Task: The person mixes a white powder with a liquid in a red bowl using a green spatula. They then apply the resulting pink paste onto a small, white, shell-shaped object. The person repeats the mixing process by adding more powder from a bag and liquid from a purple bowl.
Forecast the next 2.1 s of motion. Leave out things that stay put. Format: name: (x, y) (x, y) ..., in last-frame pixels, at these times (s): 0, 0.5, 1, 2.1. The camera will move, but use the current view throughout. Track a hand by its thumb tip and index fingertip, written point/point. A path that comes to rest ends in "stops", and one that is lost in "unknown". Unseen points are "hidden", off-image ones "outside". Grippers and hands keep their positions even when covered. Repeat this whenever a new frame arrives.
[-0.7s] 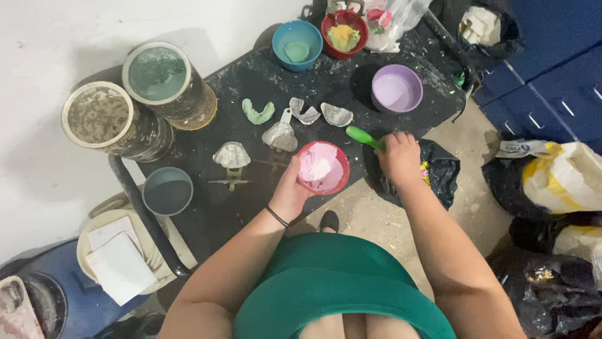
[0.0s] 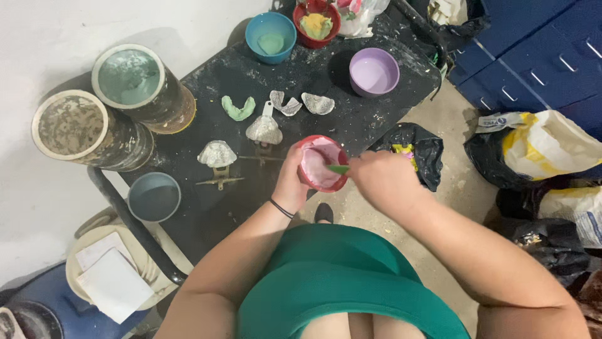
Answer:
green spatula: (340, 169) (328, 178) (330, 171) (339, 162)
left hand: (303, 148)/(313, 141) (308, 153)/(319, 150) (310, 151)/(322, 143) (321, 142)/(328, 131)
right hand: (363, 169)/(365, 175) (345, 182)/(345, 186) (340, 176)/(340, 176) (350, 164)/(354, 161)

